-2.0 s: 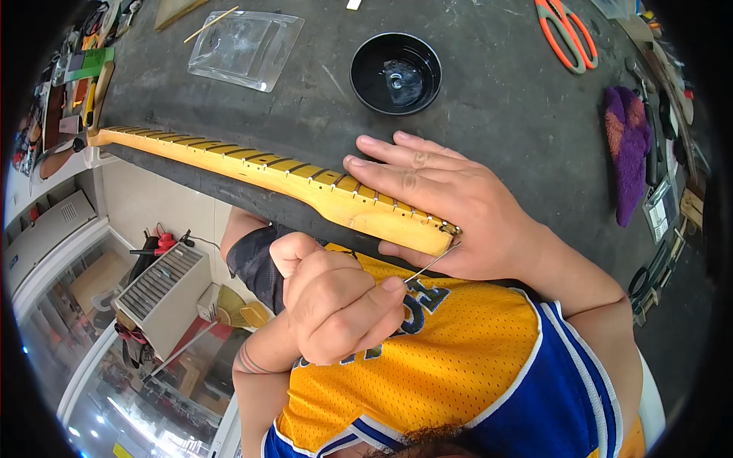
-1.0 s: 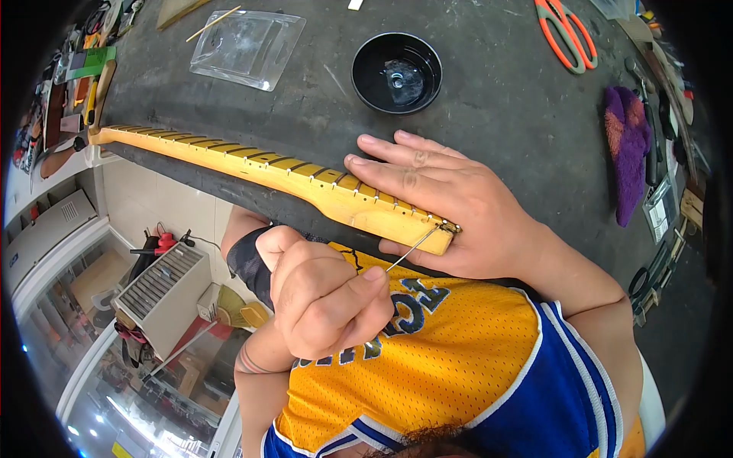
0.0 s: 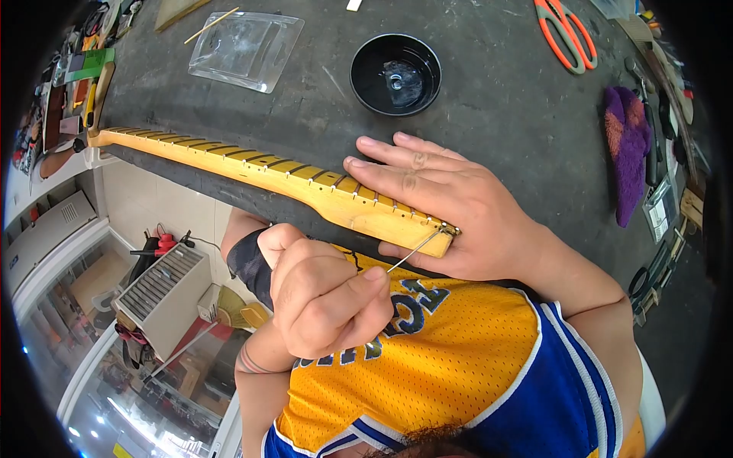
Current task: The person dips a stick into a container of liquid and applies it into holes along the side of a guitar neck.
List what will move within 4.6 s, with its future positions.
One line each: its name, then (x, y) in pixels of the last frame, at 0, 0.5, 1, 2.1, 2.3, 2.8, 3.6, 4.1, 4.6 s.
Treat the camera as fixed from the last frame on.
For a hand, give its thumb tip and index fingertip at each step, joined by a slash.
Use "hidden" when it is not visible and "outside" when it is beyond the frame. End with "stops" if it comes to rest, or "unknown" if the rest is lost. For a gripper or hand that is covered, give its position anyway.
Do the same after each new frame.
thin metal applicator stick: (408, 256) (407, 255) (400, 258) (364, 105) (357, 78) (362, 80) (344, 73) (348, 76) (353, 80)
left hand: (380, 271)/(383, 268) (382, 267)/(383, 264) (373, 266)/(371, 266) (337, 63)/(335, 60) (332, 58)/(321, 57) (325, 65)/(332, 55) (319, 59)/(310, 61) (330, 69)/(335, 66) (328, 65)/(316, 65)

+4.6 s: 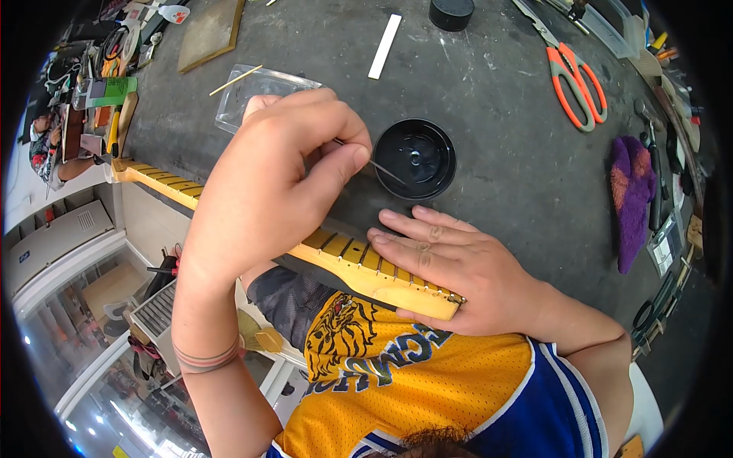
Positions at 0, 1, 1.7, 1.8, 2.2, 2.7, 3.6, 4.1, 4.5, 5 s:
thin metal applicator stick: (376, 166) (395, 295) (403, 291) (403, 293) (403, 294) (401, 293) (399, 292) (396, 302) (402, 324) (402, 317)
left hand: (353, 150)/(342, 151) (373, 296)/(351, 283) (376, 287)/(360, 280) (377, 288)/(361, 281) (375, 290)/(361, 285) (375, 291)/(358, 284) (371, 289)/(356, 283) (370, 303)/(357, 291) (372, 332)/(372, 336) (373, 329)/(379, 338)

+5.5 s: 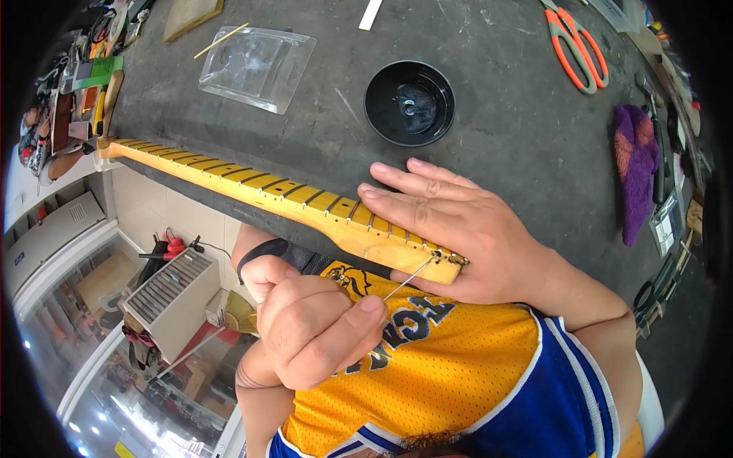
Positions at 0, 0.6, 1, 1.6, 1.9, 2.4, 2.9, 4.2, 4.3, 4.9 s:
thin metal applicator stick: (402, 284) (388, 295) (390, 281) (390, 280) (408, 284) (407, 278) (405, 280) (410, 290) (409, 289) (402, 280)
left hand: (367, 298)/(376, 305) (360, 299)/(361, 300) (361, 285)/(363, 286) (369, 284)/(365, 277) (379, 289)/(381, 292) (378, 286)/(379, 288) (383, 287)/(381, 286) (382, 295)/(381, 300) (382, 295)/(381, 298) (375, 285)/(376, 280)

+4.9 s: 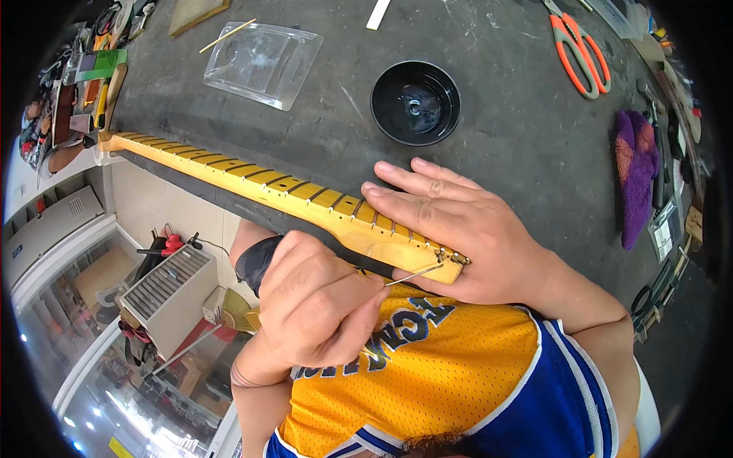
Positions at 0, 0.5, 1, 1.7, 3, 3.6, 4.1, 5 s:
shallow round black container: (416, 103) (416, 103) (416, 103) (416, 103) (416, 103) (416, 106) (428, 53) outside
left hand: (377, 283)/(378, 278) (370, 280)/(367, 274) (380, 283)/(381, 280) (330, 103)/(356, 86) (345, 101)/(353, 96) (368, 106)/(366, 101) (393, 28)/(392, 18) outside

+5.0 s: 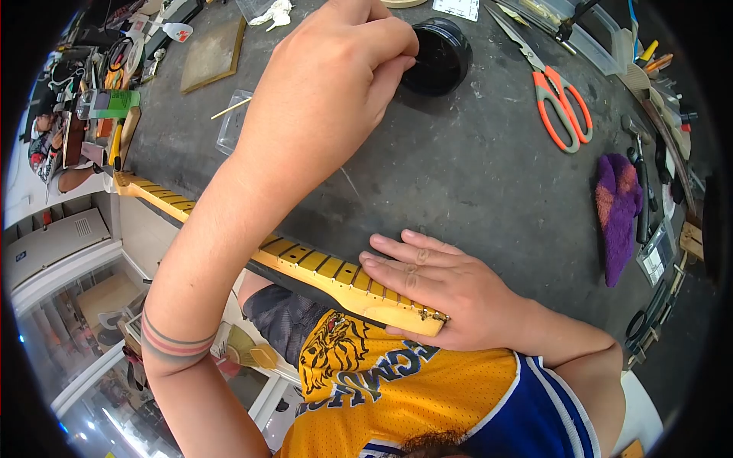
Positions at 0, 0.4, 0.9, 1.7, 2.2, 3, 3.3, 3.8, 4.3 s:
thin metal applicator stick: hidden hidden hidden (395, 58) (365, 60) (347, 314) (365, 325) (372, 322) (374, 321)
shallow round black container: (433, 60) (423, 47) (425, 49) (434, 53) (434, 53) (434, 53) (434, 53) hidden hidden
left hand: (402, 64)/(400, 54) (390, 59)/(384, 50) (365, 48)/(362, 48) (372, 52)/(364, 55) (339, 61)/(334, 66) (338, 323)/(320, 312) (350, 330)/(339, 324) (352, 327)/(349, 323) (354, 325)/(350, 322)

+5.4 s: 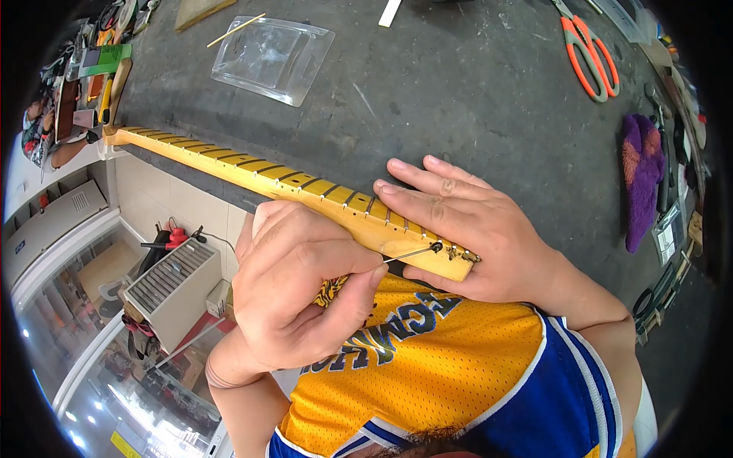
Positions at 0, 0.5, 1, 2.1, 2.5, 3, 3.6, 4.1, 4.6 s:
thin metal applicator stick: (395, 259) (391, 263) (394, 261) (392, 266) (415, 280) (406, 276) stops
left hand: (366, 267)/(361, 264) (362, 269)/(352, 268) (363, 266)/(358, 266) (368, 281)/(364, 272) (391, 292)/(396, 299) (381, 288)/(387, 297) (381, 286)/(387, 296) (392, 291)/(392, 294) (383, 291)/(389, 299)

